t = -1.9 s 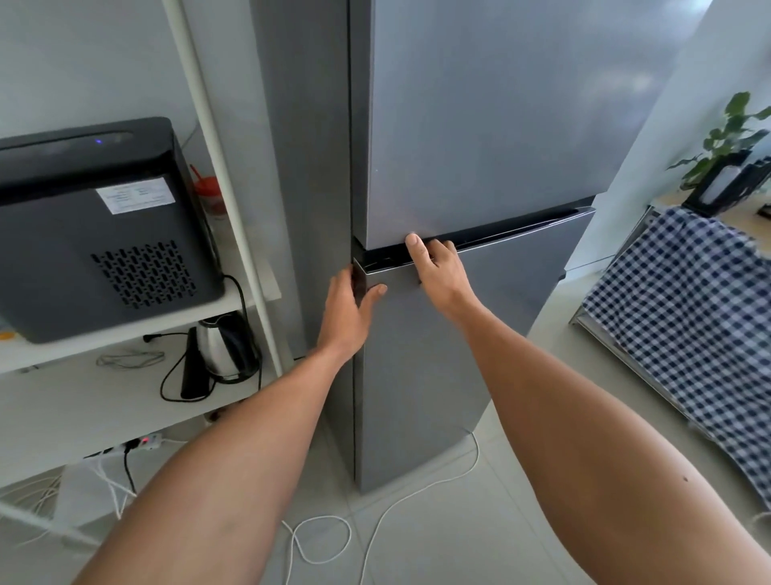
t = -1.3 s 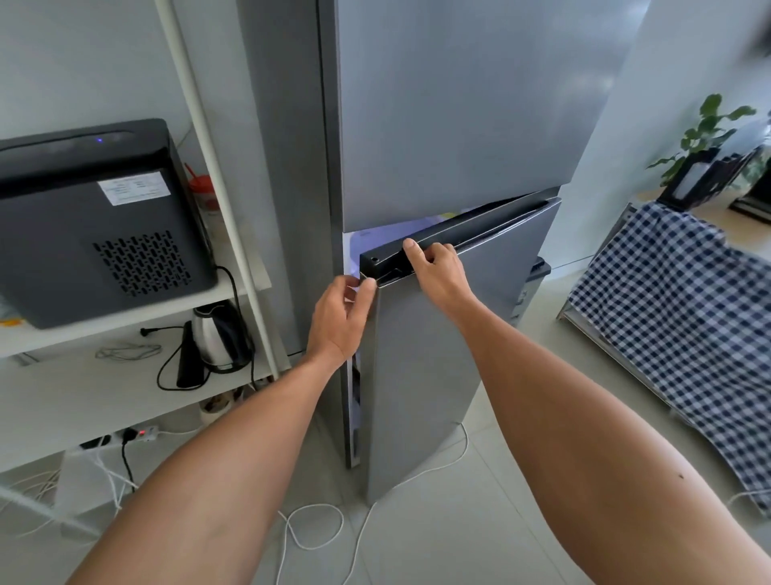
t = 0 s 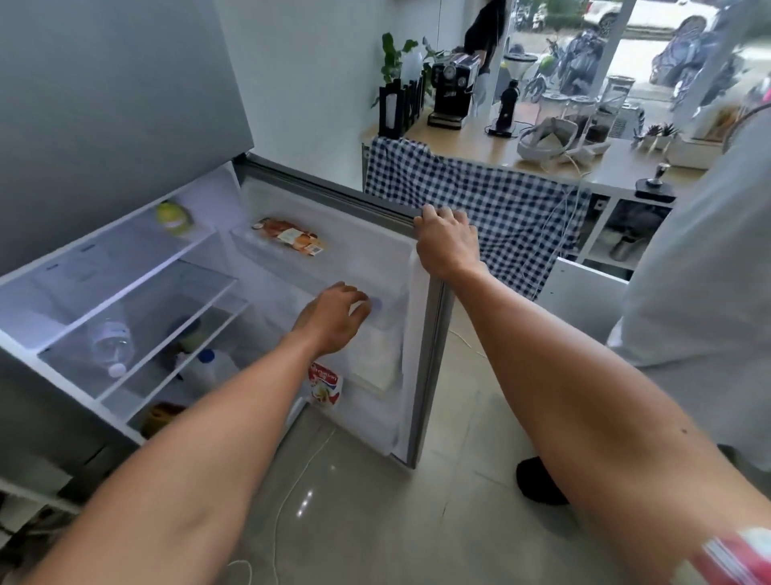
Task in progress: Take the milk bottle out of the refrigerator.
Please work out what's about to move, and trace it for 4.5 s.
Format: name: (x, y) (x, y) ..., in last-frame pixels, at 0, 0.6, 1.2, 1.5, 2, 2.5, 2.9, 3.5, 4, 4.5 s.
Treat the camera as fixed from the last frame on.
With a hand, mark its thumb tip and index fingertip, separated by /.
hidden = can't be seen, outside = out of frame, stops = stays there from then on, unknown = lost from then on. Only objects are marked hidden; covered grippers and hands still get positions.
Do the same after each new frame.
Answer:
grey lower refrigerator door: (347, 316) (339, 297) (336, 286) (332, 287) (338, 320) (306, 395) (182, 457) (153, 388) (156, 363) (129, 376)
white plastic milk bottle: (376, 347) (376, 347) (378, 338) (357, 347) (315, 365) (214, 413) (56, 470) outside outside outside
blue bottle cap: (375, 305) (375, 305) (375, 302) (325, 330) (289, 312) (171, 339) outside outside outside outside
left hand: (368, 302)/(365, 298) (355, 312)/(352, 313) (365, 322)/(387, 331) (328, 343)/(333, 341) (292, 335)/(304, 351) (159, 366)/(195, 380) outside/(36, 436) outside outside outside
right hand: (424, 218)/(425, 225) (429, 209)/(438, 215) (426, 212)/(436, 214) (424, 213)/(435, 217) (416, 223)/(421, 232) (321, 288)/(337, 288) (160, 352)/(191, 316) (50, 350)/(11, 319) (47, 352)/outside (84, 385)/(57, 423)

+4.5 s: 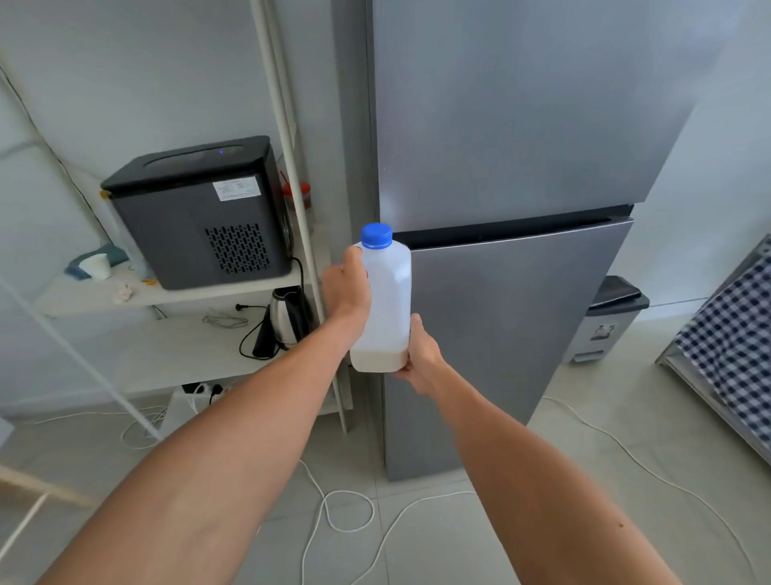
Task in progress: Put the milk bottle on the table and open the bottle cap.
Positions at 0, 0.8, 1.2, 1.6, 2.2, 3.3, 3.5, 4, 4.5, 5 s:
white plastic milk bottle: (382, 302) (532, 351) (730, 540) hidden hidden hidden hidden hidden hidden hidden
blue bottle cap: (377, 235) (564, 286) outside hidden hidden hidden hidden hidden hidden hidden
left hand: (361, 253)/(352, 281) (531, 290)/(511, 324) outside/(743, 496) unknown
right hand: (412, 321)/(386, 333) (562, 383)/(530, 387) outside/(698, 578) unknown

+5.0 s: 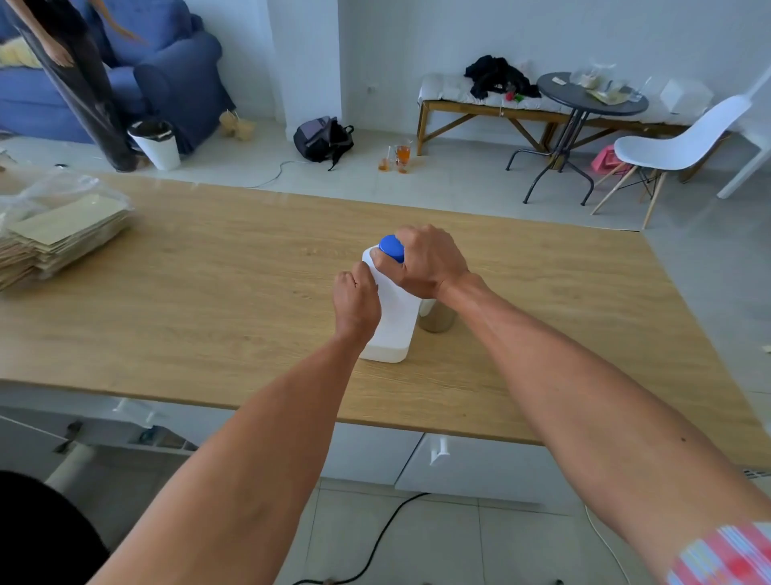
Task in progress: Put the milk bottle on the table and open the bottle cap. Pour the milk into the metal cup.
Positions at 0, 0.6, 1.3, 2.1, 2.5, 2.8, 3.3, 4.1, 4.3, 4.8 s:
white plastic milk bottle: (392, 305) (391, 304) (393, 305) (393, 301) (395, 301) (396, 302) (389, 303) (386, 321) (384, 316) (366, 310)
blue bottle cap: (392, 247) (392, 245) (452, 279) (433, 355) stops
metal cup with handle: (437, 314) (437, 314) (437, 314) (437, 314) (447, 299) (446, 304) (451, 311) stops
left hand: (359, 279)/(368, 286) (357, 272)/(369, 291) (359, 279)/(362, 291) (359, 275)/(361, 291) (361, 274)/(363, 294) (373, 254)/(365, 303) (390, 237)/(377, 259) (408, 263)/(399, 286) (412, 267)/(401, 286) (411, 275)/(407, 281)
right hand: (377, 249)/(411, 258) (372, 256)/(409, 235) (441, 290)/(458, 269) (445, 339)/(453, 333) (483, 292)/(469, 298) (471, 308)/(462, 317) (462, 324)/(454, 322) stops

